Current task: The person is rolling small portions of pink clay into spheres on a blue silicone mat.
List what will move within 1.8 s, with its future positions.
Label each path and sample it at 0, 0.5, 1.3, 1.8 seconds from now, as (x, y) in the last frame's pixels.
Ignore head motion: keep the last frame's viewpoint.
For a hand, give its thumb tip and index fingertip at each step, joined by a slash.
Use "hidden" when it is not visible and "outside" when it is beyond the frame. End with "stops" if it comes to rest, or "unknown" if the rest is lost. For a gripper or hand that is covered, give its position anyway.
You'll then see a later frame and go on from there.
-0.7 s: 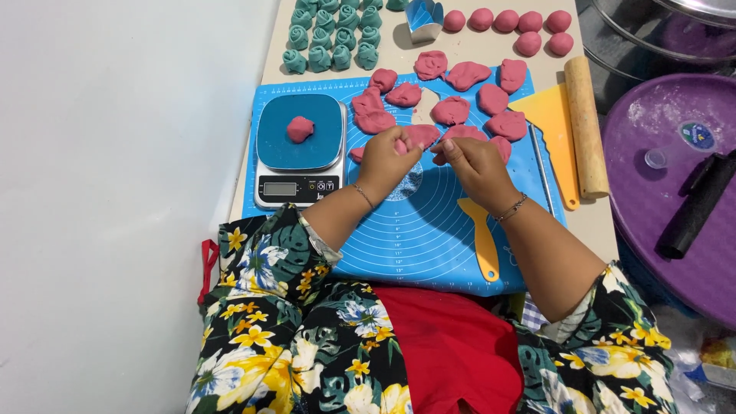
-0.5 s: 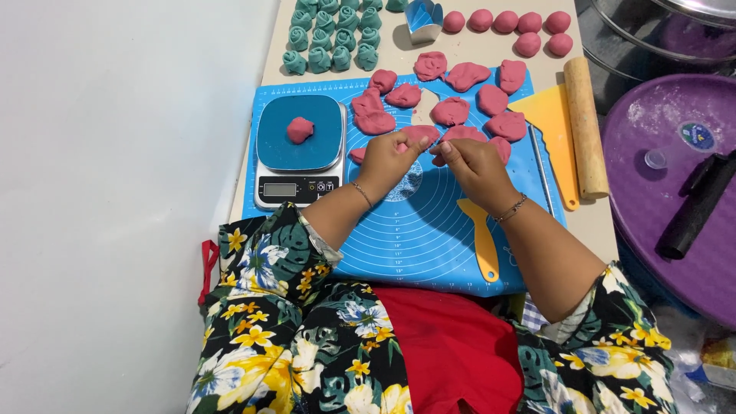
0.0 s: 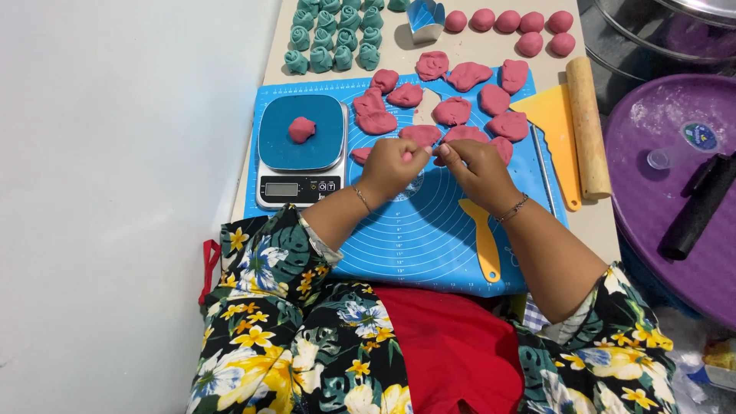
small pink clay piece: (407, 155) (422, 140) (402, 141) (402, 149)
left hand: (426, 147)/(408, 168) (438, 154)/(426, 114) (417, 127)/(422, 125) (420, 141)/(407, 165)

